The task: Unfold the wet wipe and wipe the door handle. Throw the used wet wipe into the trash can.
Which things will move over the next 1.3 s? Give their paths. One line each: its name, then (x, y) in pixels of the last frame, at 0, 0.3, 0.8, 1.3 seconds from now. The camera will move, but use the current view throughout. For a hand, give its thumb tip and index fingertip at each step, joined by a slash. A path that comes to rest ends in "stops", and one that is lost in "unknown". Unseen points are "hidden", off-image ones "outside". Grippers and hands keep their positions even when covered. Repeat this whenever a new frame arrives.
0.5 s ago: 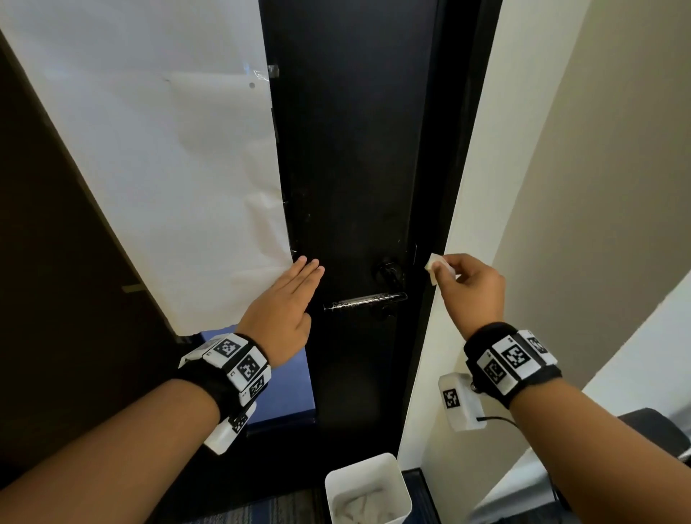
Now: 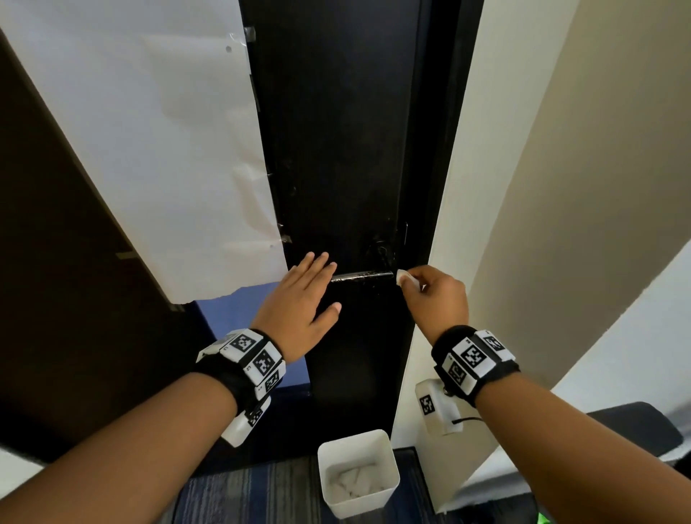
small white wet wipe: (405, 279) (403, 305) (387, 388) (376, 435)
left hand: (340, 303)/(334, 260) (351, 337)/(342, 294) (347, 412)/(338, 377) (340, 450)/(334, 428)
right hand: (407, 273)/(403, 277) (404, 300)/(401, 306) (387, 384)/(386, 390) (375, 434)/(373, 442)

